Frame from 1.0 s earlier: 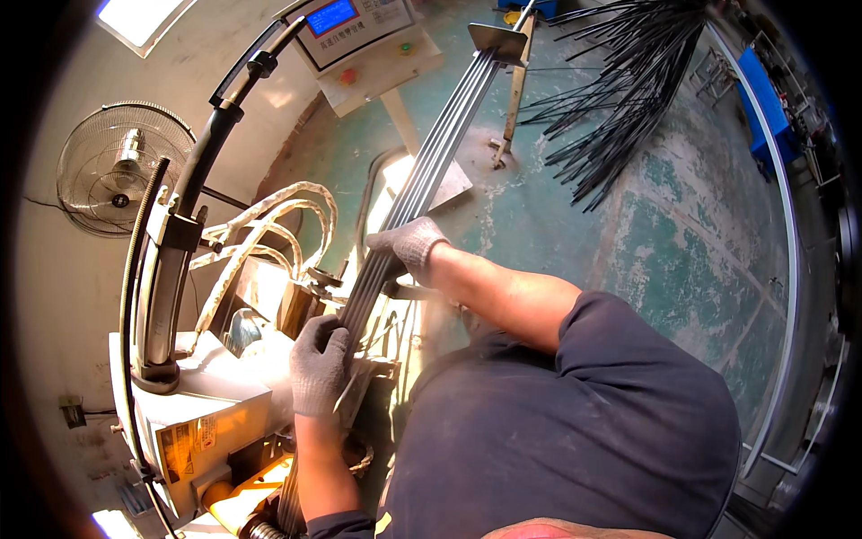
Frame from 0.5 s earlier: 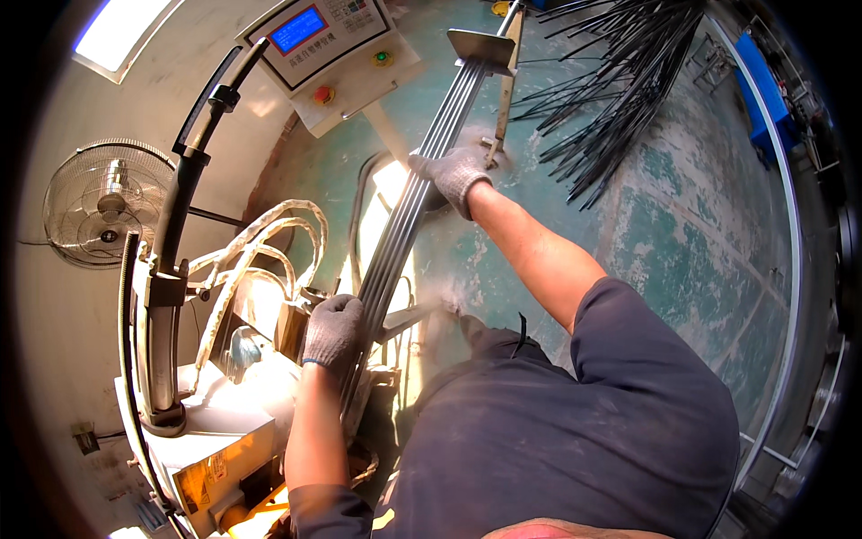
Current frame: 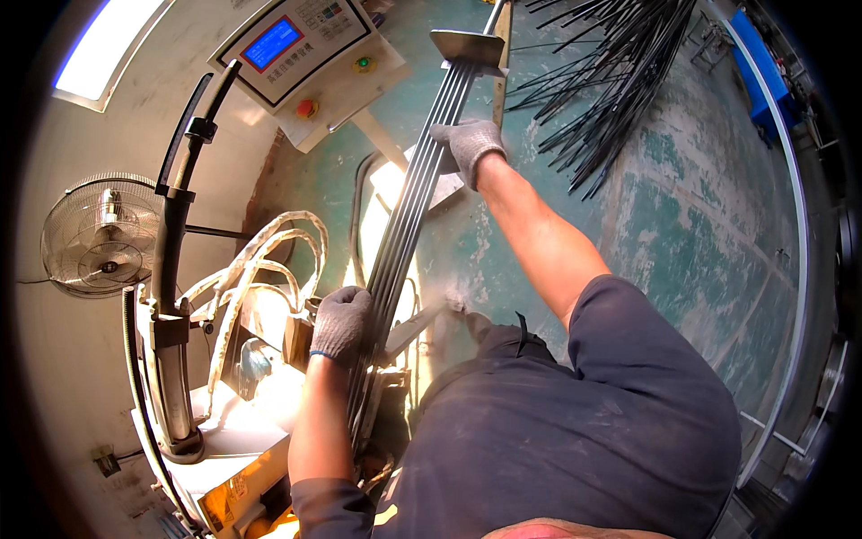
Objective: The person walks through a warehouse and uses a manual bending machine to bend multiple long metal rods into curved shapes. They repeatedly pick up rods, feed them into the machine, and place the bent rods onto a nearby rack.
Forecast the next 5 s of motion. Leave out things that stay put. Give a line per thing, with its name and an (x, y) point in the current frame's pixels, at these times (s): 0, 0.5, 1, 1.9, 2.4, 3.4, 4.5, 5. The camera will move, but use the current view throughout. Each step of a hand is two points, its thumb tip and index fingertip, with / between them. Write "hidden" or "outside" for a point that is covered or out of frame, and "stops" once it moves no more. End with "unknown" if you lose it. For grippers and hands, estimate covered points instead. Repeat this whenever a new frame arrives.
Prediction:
bundle of long dark metal rods: (391, 263) (396, 253) (393, 259) (338, 471) (329, 504) (337, 492) (364, 360) (354, 361)
left hand: (365, 296)/(373, 308) (392, 267)/(393, 276) (397, 245)/(400, 249) (373, 435)/(361, 427) (359, 502)/(361, 495) (332, 486)/(340, 474) (325, 481)/(335, 463) (326, 474)/(333, 457)
right hand: (436, 131)/(441, 136) (437, 122)/(439, 129) (434, 123)/(451, 138) (367, 316)/(367, 312) (324, 492)/(314, 475) (338, 483)/(335, 459) (337, 460)/(336, 456) (324, 435)/(333, 417)

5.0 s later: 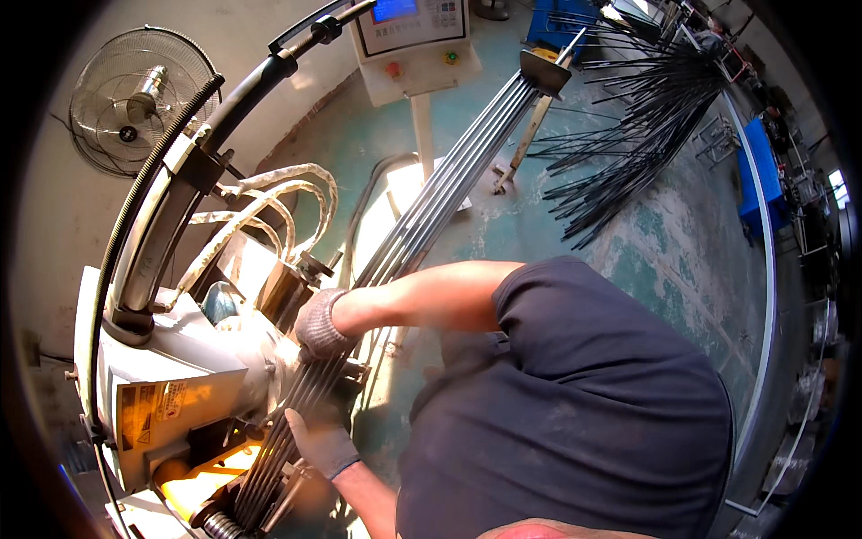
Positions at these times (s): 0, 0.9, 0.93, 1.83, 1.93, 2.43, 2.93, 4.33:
bundle of long dark metal rods: (369, 286) (394, 259) (392, 263) (404, 242) (405, 242) (387, 289) (333, 359) (271, 407)
left hand: (288, 413)/(301, 395) (295, 379)/(306, 363) (295, 375)/(306, 358) (328, 335)/(341, 320) (340, 326)/(354, 312) (344, 324)/(356, 305) (369, 346)/(378, 338) outside
right hand: (309, 356)/(323, 343) (357, 315)/(351, 312) (355, 318)/(347, 315) (376, 280)/(377, 274) (384, 283)/(378, 276) (397, 247)/(414, 234) (392, 227)/(410, 217) (373, 489)/(372, 473)

